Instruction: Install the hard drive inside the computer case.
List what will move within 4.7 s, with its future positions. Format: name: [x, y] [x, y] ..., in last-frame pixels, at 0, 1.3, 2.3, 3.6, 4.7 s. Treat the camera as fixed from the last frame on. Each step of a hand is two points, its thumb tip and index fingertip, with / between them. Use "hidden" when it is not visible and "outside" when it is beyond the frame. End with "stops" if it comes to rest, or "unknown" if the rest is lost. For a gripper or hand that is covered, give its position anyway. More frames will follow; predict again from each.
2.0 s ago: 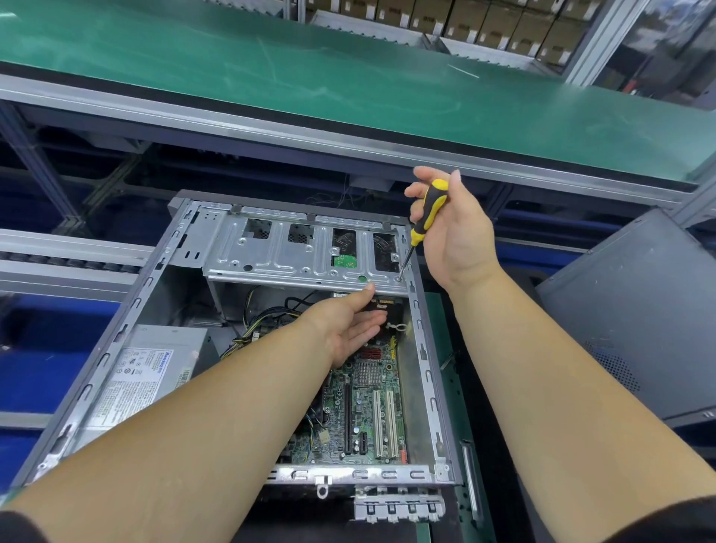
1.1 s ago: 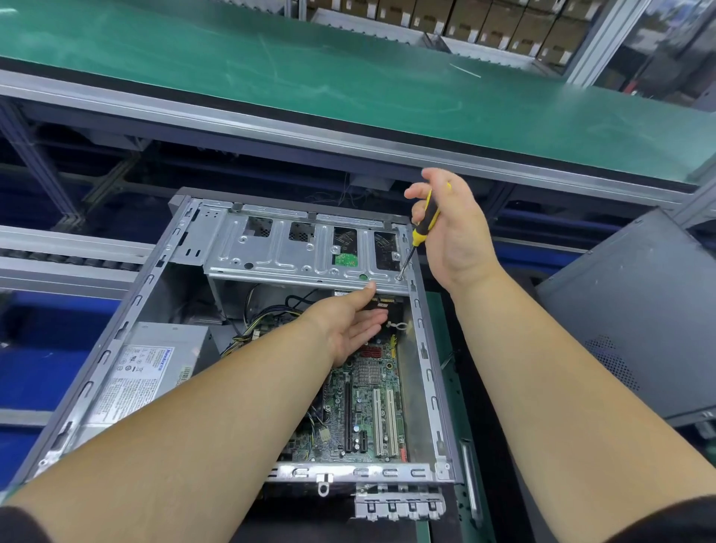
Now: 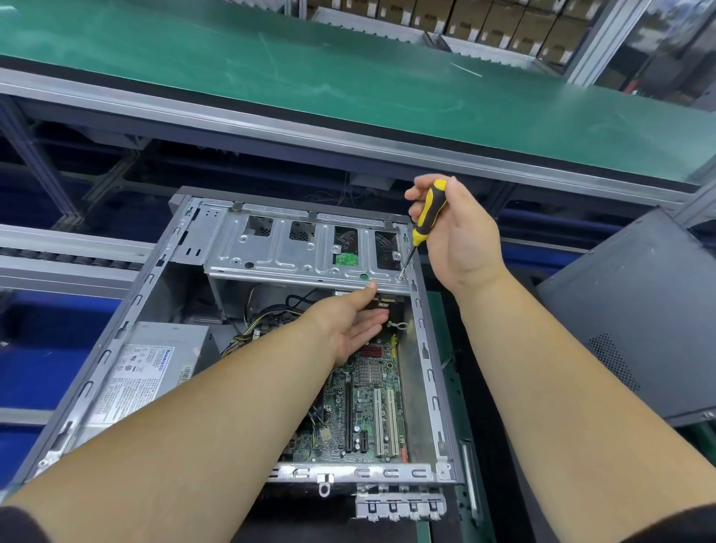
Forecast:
yellow and black screwdriver: [423, 226] [418, 228] [539, 410] [538, 452] [573, 279]
small screw: hidden hidden hidden [522, 511] [483, 317]
left hand: [382, 284]/[375, 299] [382, 283]/[377, 302] [522, 414]/[514, 409] [509, 413]/[505, 414] [466, 320]/[465, 310]
right hand: [446, 185]/[416, 184] [418, 192]/[421, 194] [551, 370]/[544, 370] [537, 419]/[542, 423] [649, 236]/[624, 235]

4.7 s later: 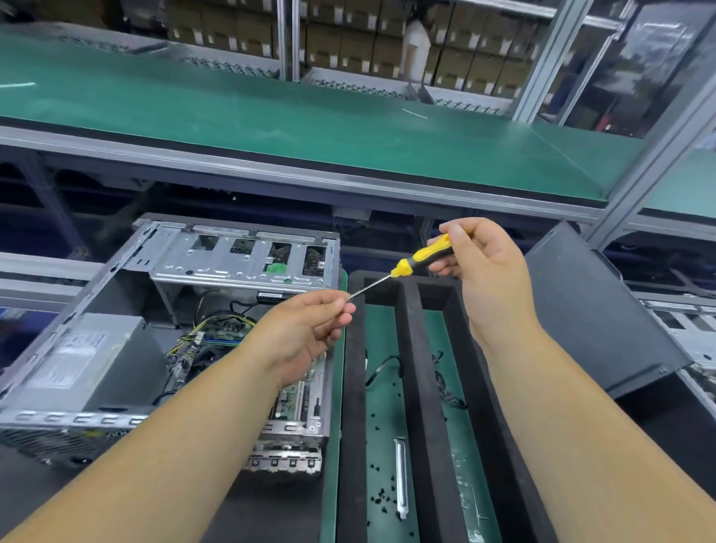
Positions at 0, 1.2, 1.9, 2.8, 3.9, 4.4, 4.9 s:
yellow and black screwdriver: [409, 264] [331, 217] [325, 218] stops
small screw: [348, 299] [316, 254] [316, 258] [306, 255] stops
left hand: [342, 304]/[347, 298] [319, 265]/[324, 255] stops
right hand: [455, 227]/[441, 228] [334, 209]/[336, 174] [318, 212]/[329, 194] [332, 180]/[313, 184] [330, 184]/[313, 188] [332, 180]/[312, 184] [325, 181]/[327, 189]

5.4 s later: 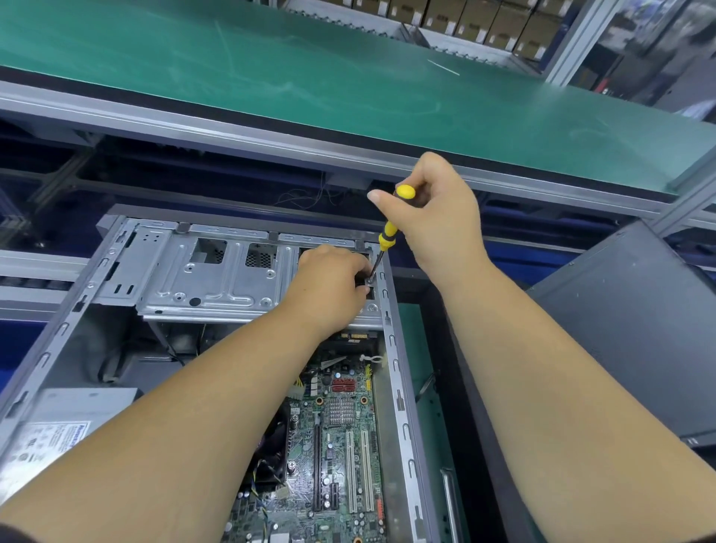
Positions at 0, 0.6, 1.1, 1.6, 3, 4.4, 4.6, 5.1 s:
right hand: [376, 191]/[409, 199] [372, 210]/[401, 206] [371, 225]/[404, 212] [381, 218]/[396, 203] [368, 195]/[397, 192] [370, 193]/[412, 203] [361, 179]/[419, 210] [382, 180]/[421, 205]

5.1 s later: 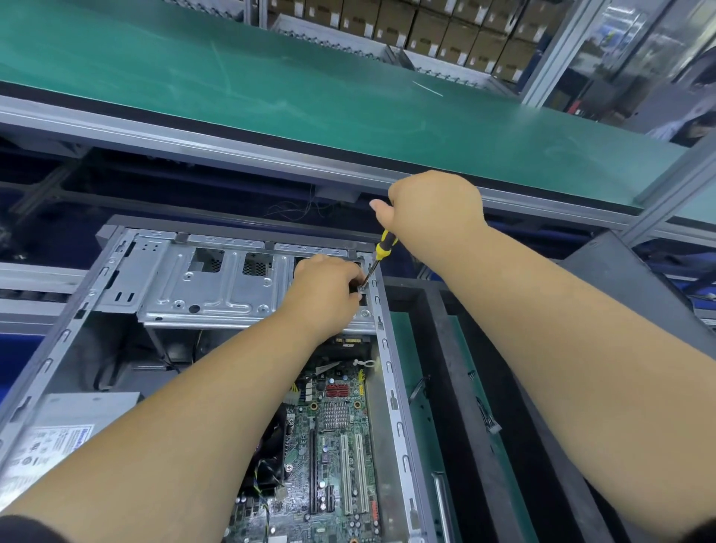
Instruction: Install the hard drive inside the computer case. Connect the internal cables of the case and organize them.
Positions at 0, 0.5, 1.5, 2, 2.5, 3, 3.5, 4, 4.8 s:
yellow and black screwdriver: [385, 246] [375, 245] [545, 352] [543, 468] [534, 518] outside outside hidden hidden
yellow and black power cable: hidden hidden hidden [240, 389] [240, 389] [240, 389] [286, 384] [267, 366] [292, 356]
left hand: [357, 287]/[363, 277] [357, 289]/[360, 280] [391, 282]/[403, 258] [438, 371]/[447, 349] [451, 441]/[457, 414] [440, 475]/[444, 441] [290, 430]/[303, 413] [207, 384]/[223, 368] [237, 374]/[262, 354]
right hand: [374, 194]/[410, 216] [361, 211]/[397, 214] [514, 351]/[511, 344] [514, 470]/[512, 455] [505, 508]/[505, 494] [514, 490]/[538, 497] [447, 401]/[440, 404] [317, 397]/[315, 393] [287, 386]/[298, 376]

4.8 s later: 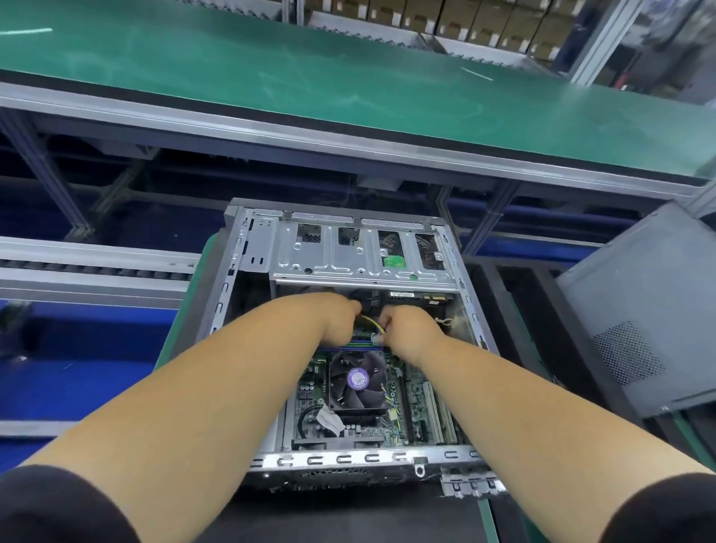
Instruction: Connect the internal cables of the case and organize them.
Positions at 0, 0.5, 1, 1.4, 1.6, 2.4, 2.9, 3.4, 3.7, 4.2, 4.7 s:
yellow and black power cable: [370, 320] [372, 303] [369, 302] [368, 303] [367, 304] [362, 305] [358, 304] [356, 303] [353, 302] [337, 311] [336, 304]
left hand: [340, 327]/[354, 313] [333, 322]/[349, 298] [329, 323]/[342, 297] [330, 326]/[344, 300] [331, 326]/[345, 301] [323, 324]/[323, 311] [315, 321]/[307, 325] [309, 319]/[303, 325] [316, 333]/[310, 318] [322, 345]/[325, 327] [302, 326]/[307, 327]
right hand: [374, 341]/[383, 333] [395, 320]/[391, 319] [396, 313]/[393, 311] [392, 314]/[395, 315] [395, 319]/[394, 319] [402, 321]/[396, 312] [382, 316]/[384, 318] [382, 322]/[383, 325] [376, 312]/[379, 316] [343, 322]/[347, 309] [355, 312]/[363, 311]

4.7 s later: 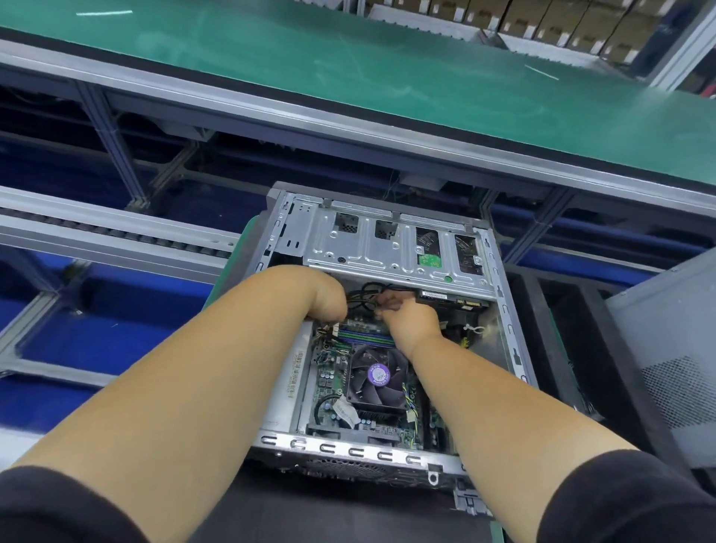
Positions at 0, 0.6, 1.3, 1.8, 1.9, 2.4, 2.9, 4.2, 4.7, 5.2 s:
yellow and black power cable: [365, 298] [369, 295] [371, 296] [371, 295] [371, 296] [374, 295] [374, 296] [427, 314] stops
fan cable with white connector: [411, 412] [411, 412] [411, 412] [411, 412] [411, 412] [411, 412] [411, 412] [407, 420] [410, 428] [403, 419]
left hand: [330, 314]/[334, 316] [333, 314]/[343, 312] [335, 317]/[342, 312] [334, 316]/[342, 311] [335, 316]/[342, 311] [335, 317]/[343, 314] [340, 313]/[344, 313] [366, 337]/[384, 332] [348, 350]/[364, 335] [353, 347]/[366, 335]
right hand: [383, 307]/[391, 308] [391, 309]/[385, 306] [394, 310]/[396, 307] [388, 308]/[393, 305] [388, 308]/[396, 308] [386, 312]/[384, 310] [371, 310]/[389, 306] [420, 414]/[424, 410] [426, 440]/[422, 429] [421, 429]/[415, 432]

